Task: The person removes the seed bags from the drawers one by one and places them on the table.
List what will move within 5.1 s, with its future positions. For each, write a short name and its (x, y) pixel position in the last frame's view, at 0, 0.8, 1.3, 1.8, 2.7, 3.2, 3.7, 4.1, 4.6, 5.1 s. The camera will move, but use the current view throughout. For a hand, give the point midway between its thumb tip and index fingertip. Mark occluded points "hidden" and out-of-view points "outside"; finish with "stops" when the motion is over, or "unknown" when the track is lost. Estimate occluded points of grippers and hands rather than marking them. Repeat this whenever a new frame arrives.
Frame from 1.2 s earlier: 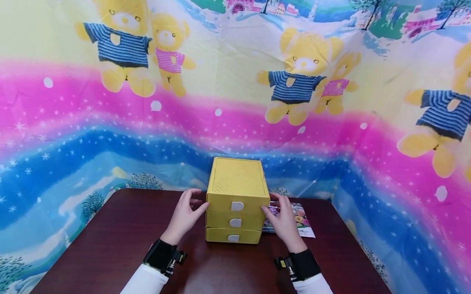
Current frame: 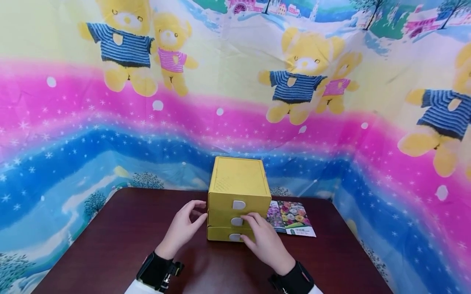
yellow drawer with white handle: (235, 220) (236, 221) (236, 223) (237, 227) (237, 235) (238, 239) stops
right hand: (241, 228) (237, 226) (237, 230) (238, 239) (239, 259) (240, 267) (241, 275) (240, 273) (248, 249) (246, 247)

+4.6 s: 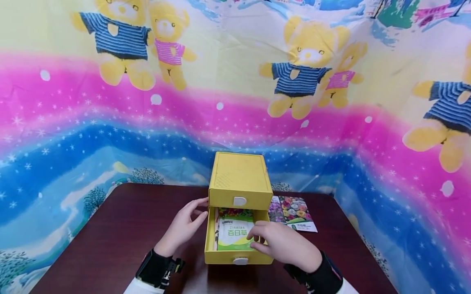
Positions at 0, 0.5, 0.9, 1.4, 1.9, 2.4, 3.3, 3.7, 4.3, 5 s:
green and white seed bag: (237, 230) (236, 230) (235, 230) (235, 231) (235, 224) (240, 208) (289, 186) (315, 181) (329, 195) (326, 205)
right hand: (249, 247) (247, 245) (246, 246) (246, 245) (252, 232) (262, 213) (315, 177) (339, 173) (349, 189) (345, 208)

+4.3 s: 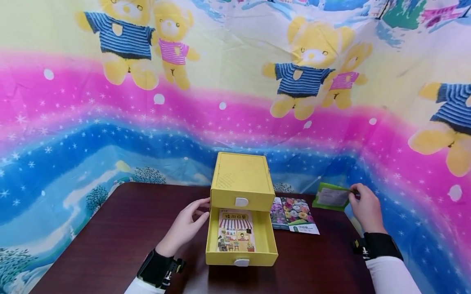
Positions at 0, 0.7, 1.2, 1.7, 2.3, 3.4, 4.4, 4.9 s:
green and white seed bag: (332, 197) (328, 207) (324, 213) (324, 218) stops
right hand: (351, 191) (347, 210) (342, 224) (341, 233) (336, 234) (268, 218) (242, 247) (243, 243)

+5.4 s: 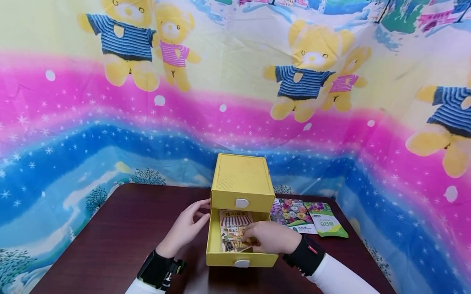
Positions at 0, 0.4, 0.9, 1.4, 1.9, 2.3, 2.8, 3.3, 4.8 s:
seed bag with striped awning picture: (237, 232) (238, 228) (241, 220) (264, 204) (297, 197) (310, 206) (299, 231) (291, 245) (283, 258)
right hand: (247, 247) (248, 239) (256, 222) (286, 204) (325, 197) (338, 208) (321, 232) (308, 253) (291, 283)

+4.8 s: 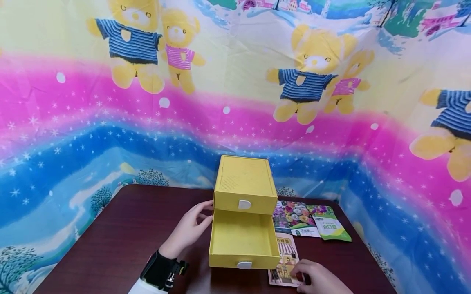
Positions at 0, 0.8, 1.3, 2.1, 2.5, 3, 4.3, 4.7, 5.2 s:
yellow drawer with white handle: (244, 242) (244, 242) (244, 242) (244, 238) (244, 233) (242, 228) (242, 221) stops
seed bag with striped awning picture: (286, 260) (296, 269) stops
left hand: (214, 210) (217, 221) (217, 236) (215, 227) (215, 222) (215, 213) (216, 206) stops
right hand: (293, 285) (283, 232) (264, 247) (267, 236) (269, 230) (271, 222) (269, 210) (270, 210) (260, 220)

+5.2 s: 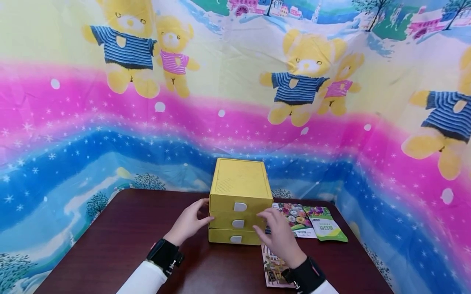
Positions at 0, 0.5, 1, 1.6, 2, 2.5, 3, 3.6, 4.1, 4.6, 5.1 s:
yellow drawer with white handle: (236, 238) (236, 238) (235, 237) (235, 242) (235, 247) (235, 253) (236, 259) (236, 265) stops
seed bag with orange marigold picture: hidden hidden hidden (234, 245) (234, 245) (234, 245) (234, 245) (234, 245) (234, 245) (234, 245) (235, 257)
left hand: (213, 209) (213, 209) (213, 209) (212, 212) (211, 213) (211, 213) (211, 214) (211, 215) (209, 218) (209, 221) (209, 222)
right hand: (255, 221) (234, 249) (234, 247) (234, 255) (233, 269) (235, 287) outside outside (241, 269) (241, 276) (240, 276)

